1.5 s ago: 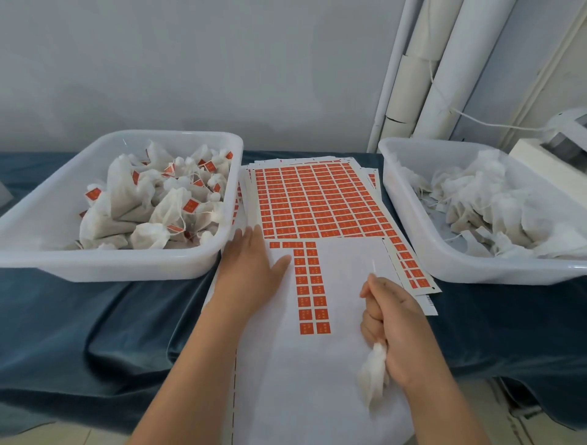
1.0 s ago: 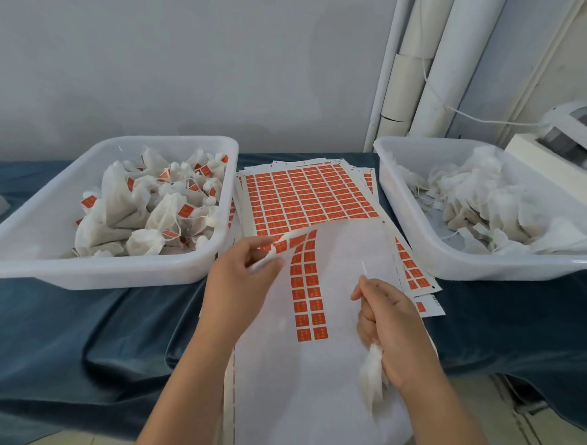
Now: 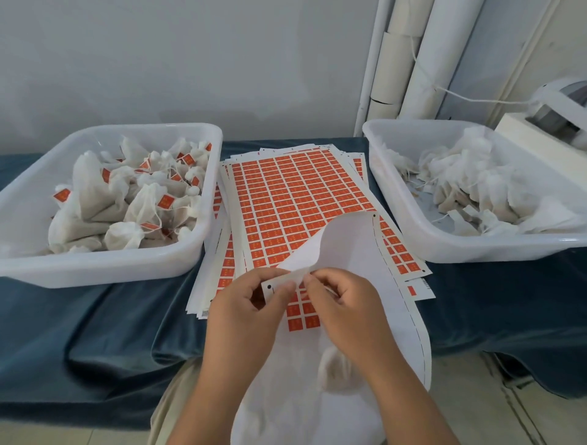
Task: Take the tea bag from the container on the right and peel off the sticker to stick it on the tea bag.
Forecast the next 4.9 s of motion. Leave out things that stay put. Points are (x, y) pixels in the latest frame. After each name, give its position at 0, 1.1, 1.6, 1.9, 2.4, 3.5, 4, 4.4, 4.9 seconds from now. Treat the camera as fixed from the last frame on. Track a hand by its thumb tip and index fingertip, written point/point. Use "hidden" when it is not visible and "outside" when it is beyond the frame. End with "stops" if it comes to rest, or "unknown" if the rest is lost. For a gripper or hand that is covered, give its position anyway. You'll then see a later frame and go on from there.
white tea bag with string: (335, 370) (357, 369) (329, 355) (324, 343) (321, 337) (338, 346) (354, 352) (334, 343) (336, 337)
small orange sticker: (295, 276) (320, 280) (294, 271) (305, 274) (324, 279) (340, 286) (359, 303) (327, 281) (332, 286)
partly used sheet of orange stickers: (326, 341) (306, 341) stops
left hand: (291, 280)/(287, 272) (311, 260)/(322, 265) (278, 269)/(290, 270) (305, 277)/(321, 279) (305, 268)/(325, 279) (325, 281)/(341, 292) (345, 301)/(364, 295) (311, 279)/(325, 269) (328, 273)/(343, 279)
right hand: (305, 274)/(297, 282) (332, 286)/(318, 301) (325, 273)/(303, 290) (315, 262)/(285, 241) (320, 261)/(305, 224) (326, 248)/(313, 229) (338, 253)/(325, 237) (332, 272)/(309, 254) (324, 268)/(304, 237)

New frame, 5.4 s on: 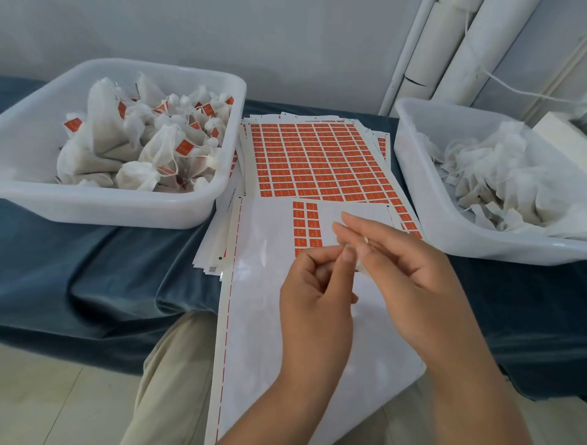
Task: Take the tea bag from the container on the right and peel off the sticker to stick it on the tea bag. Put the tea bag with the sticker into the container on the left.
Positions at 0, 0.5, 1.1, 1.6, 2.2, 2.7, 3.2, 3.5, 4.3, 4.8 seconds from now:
white tea bag with string: hidden hidden (327, 327) (319, 337) (317, 327) (321, 328) (158, 156) (155, 150) (149, 137) (149, 137)
small orange sticker: (358, 264) (366, 275) (362, 275) (357, 285) (340, 260) (349, 278) (173, 54) hidden hidden hidden
left hand: (346, 249)/(355, 252) (350, 260)/(359, 257) (340, 253)/(348, 246) (355, 281)/(356, 270) (332, 258)/(340, 258) (339, 263)/(350, 270) (146, 25)/(170, 57) (160, 108)/(171, 129) (320, 157)/(329, 177) (329, 240)/(342, 257)
right hand: (359, 247)/(340, 219) (365, 250)/(350, 230) (367, 249)/(349, 232) (366, 250)/(346, 227) (341, 258)/(341, 260) (352, 267)/(348, 288) (340, 250)/(326, 269) (333, 256)/(322, 268) (462, 196)/(470, 204) (511, 151)/(504, 143)

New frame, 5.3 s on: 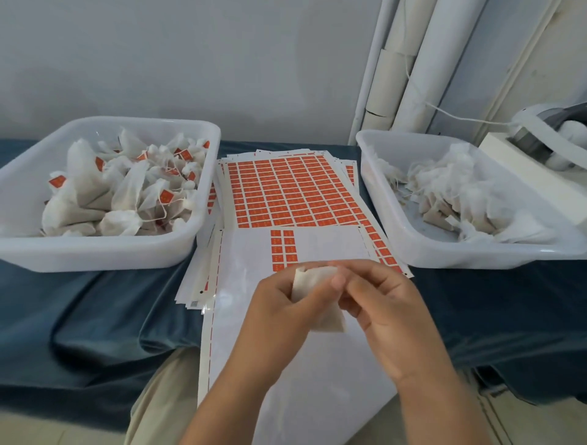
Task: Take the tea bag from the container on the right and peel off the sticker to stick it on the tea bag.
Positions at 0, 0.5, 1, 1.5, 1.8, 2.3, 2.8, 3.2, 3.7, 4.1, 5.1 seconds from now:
white tea bag with string: (318, 298) (306, 303) (297, 306) (316, 327) (329, 342) (353, 369) hidden hidden hidden (337, 376) (331, 372)
left hand: (340, 270)/(339, 260) (300, 272)/(313, 279) (318, 295)/(324, 299) (328, 312)/(326, 341) (342, 321)/(343, 350) (302, 327)/(285, 298) (281, 336)/(270, 307) (272, 321)/(269, 319) (273, 329)/(269, 319) (276, 324)/(271, 317) (272, 330)/(271, 321)
right hand: (337, 270)/(331, 258) (361, 260)/(339, 265) (338, 283)/(336, 317) (359, 288)/(367, 314) (378, 279)/(356, 274) (368, 274)/(358, 310) (273, 329)/(279, 307) (273, 321)/(278, 321) (270, 326)/(277, 311) (274, 318)/(272, 311) (281, 314)/(285, 318)

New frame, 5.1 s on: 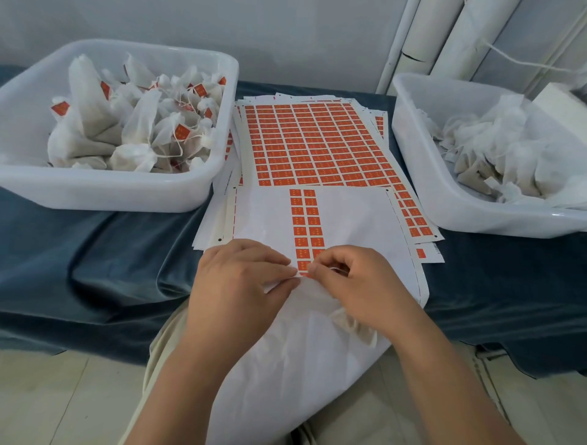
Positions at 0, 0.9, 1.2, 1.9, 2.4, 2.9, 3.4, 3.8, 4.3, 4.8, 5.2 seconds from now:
partly used sheet of orange stickers: (312, 295) (312, 295) (312, 295) (312, 295) (316, 291) (315, 289) (322, 290) (321, 290) (319, 289) (323, 277) (323, 277)
white tea bag with string: (355, 326) (352, 327) (351, 327) (350, 327) hidden hidden hidden hidden hidden (384, 326) (388, 323)
small orange sticker: (311, 276) hidden hidden (310, 274) (313, 273) (317, 272) (330, 274) (329, 273) (329, 276) (349, 263) (377, 249)
left hand: (295, 281)/(294, 273) (296, 282)/(295, 275) (299, 280)/(296, 272) (300, 279)/(298, 273) (304, 271)/(254, 218) (264, 285)/(279, 274) (281, 282)/(295, 274) (281, 280)/(306, 269) (284, 279)/(315, 264) (267, 269)/(283, 245) (278, 256)/(241, 196)
right hand: (305, 266)/(308, 271) (303, 268)/(308, 277) (298, 271)/(305, 275) (311, 263)/(307, 271) (311, 262)/(312, 262) (317, 268)/(318, 266) (330, 276)/(342, 295) (337, 280)/(357, 305) (328, 269)/(331, 280) (366, 261)/(354, 266) (397, 248)/(381, 259)

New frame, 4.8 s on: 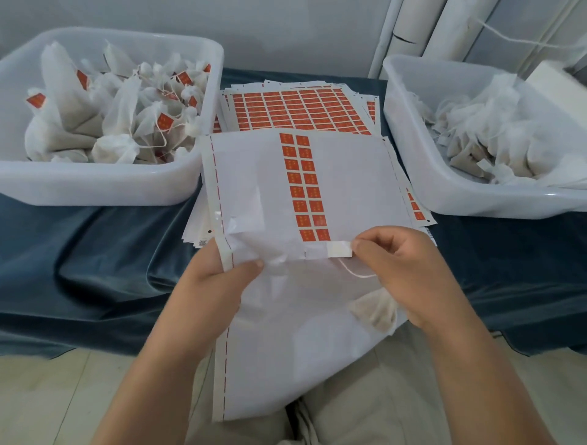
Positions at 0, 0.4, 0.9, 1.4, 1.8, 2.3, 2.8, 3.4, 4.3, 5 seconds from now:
white tea bag with string: (375, 310) (379, 307) (363, 314) (344, 299) (329, 297) (319, 304) (310, 311) (293, 310) (280, 324) (288, 316)
small orange sticker: (339, 249) (367, 234) (338, 246) (326, 248) (333, 251) (344, 257) (343, 265) (328, 267) (311, 261) (320, 255)
left hand: (256, 258)/(272, 233) (268, 245)/(227, 185) (328, 248)/(336, 247) (317, 242)/(334, 249) (341, 243)/(343, 253) (335, 245)/(338, 253) (338, 258)/(334, 263) (320, 241)/(323, 279) (330, 287)/(327, 277) (303, 247)/(317, 264)
right hand: (357, 247)/(345, 252) (386, 231)/(372, 244) (369, 240)/(349, 257) (346, 246)/(337, 211) (335, 236)/(348, 195) (343, 235)/(363, 175) (338, 243)/(350, 189) (336, 248)/(348, 197) (326, 243)/(328, 202) (316, 255)/(316, 270)

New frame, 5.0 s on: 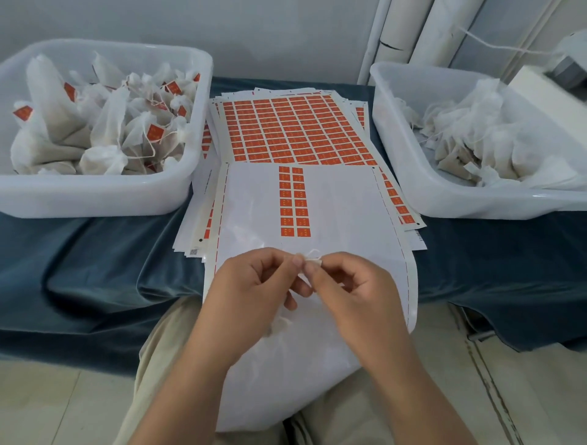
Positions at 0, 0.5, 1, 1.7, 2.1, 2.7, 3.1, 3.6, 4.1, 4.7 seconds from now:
white tea bag with string: (280, 324) (284, 325) (282, 340) (283, 329) (290, 329) (303, 323) (293, 322) (289, 322) (287, 328) (294, 326)
small orange sticker: (310, 261) (316, 258) (305, 250) (304, 259) (299, 267) (311, 253) (311, 252) (303, 260) (302, 255) (313, 252)
left hand: (294, 254)/(307, 270) (306, 261)/(315, 270) (283, 244)/(302, 272) (299, 234)/(302, 230) (294, 243)/(302, 227) (299, 240)/(327, 257) (299, 248)/(318, 265) (299, 252)/(314, 257) (294, 245)/(304, 255) (312, 250)/(318, 256)
right hand: (307, 262)/(306, 276) (313, 256)/(314, 267) (314, 247)/(311, 261) (306, 253)/(298, 258) (292, 259)/(277, 267) (311, 254)/(296, 259) (306, 248)/(293, 257) (302, 250)/(307, 239) (304, 275)/(311, 224) (319, 252)/(316, 263)

